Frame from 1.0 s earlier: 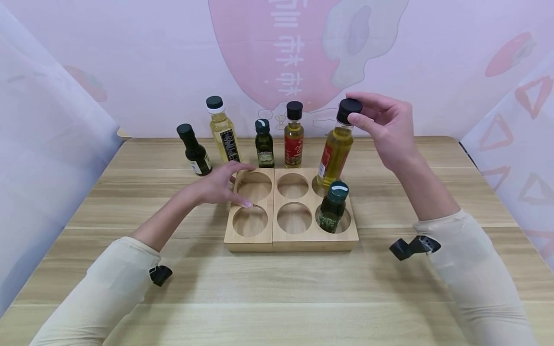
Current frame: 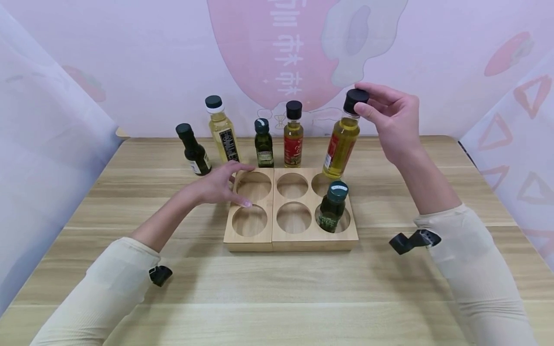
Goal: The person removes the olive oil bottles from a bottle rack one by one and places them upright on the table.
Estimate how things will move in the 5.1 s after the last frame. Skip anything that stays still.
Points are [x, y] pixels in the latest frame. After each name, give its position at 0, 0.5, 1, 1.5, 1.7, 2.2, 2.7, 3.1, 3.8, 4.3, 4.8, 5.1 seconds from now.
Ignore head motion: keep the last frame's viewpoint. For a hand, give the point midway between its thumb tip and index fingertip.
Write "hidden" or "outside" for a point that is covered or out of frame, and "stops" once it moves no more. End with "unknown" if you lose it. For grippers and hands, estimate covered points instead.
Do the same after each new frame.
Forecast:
yellow oil bottle with red label and black cap: [344, 138] [344, 137] [345, 135] [346, 132] [346, 131] [346, 127] [344, 127] [338, 133] [333, 139] stops
right hand: [343, 97] [345, 95] [345, 92] [347, 89] [348, 88] [347, 85] [346, 88] [338, 96] [330, 107] [328, 109] stops

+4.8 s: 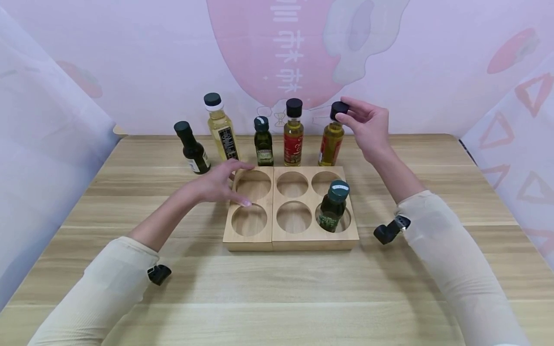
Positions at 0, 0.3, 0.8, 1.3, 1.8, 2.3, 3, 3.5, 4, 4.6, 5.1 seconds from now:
right hand: [328, 107] [327, 108] [330, 112] [341, 121] [346, 127] [342, 139] [336, 164] [330, 180] [322, 192] [319, 196] [321, 197]

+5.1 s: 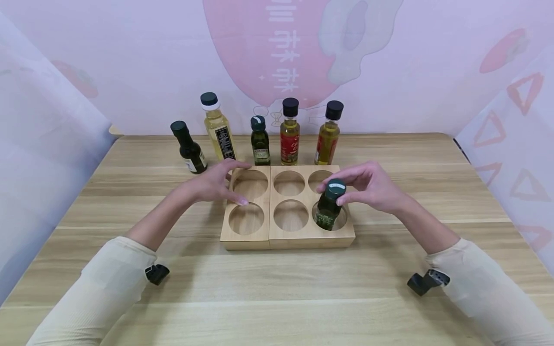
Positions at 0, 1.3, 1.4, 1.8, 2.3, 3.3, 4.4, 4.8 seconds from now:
small dark green olive oil bottle: [329, 205] [332, 201] [332, 200] [333, 196] [337, 187] [349, 167] [363, 150] [366, 146]
right hand: [317, 195] [321, 185] [321, 184] [324, 178] [329, 167] [343, 144] [361, 126] [365, 124]

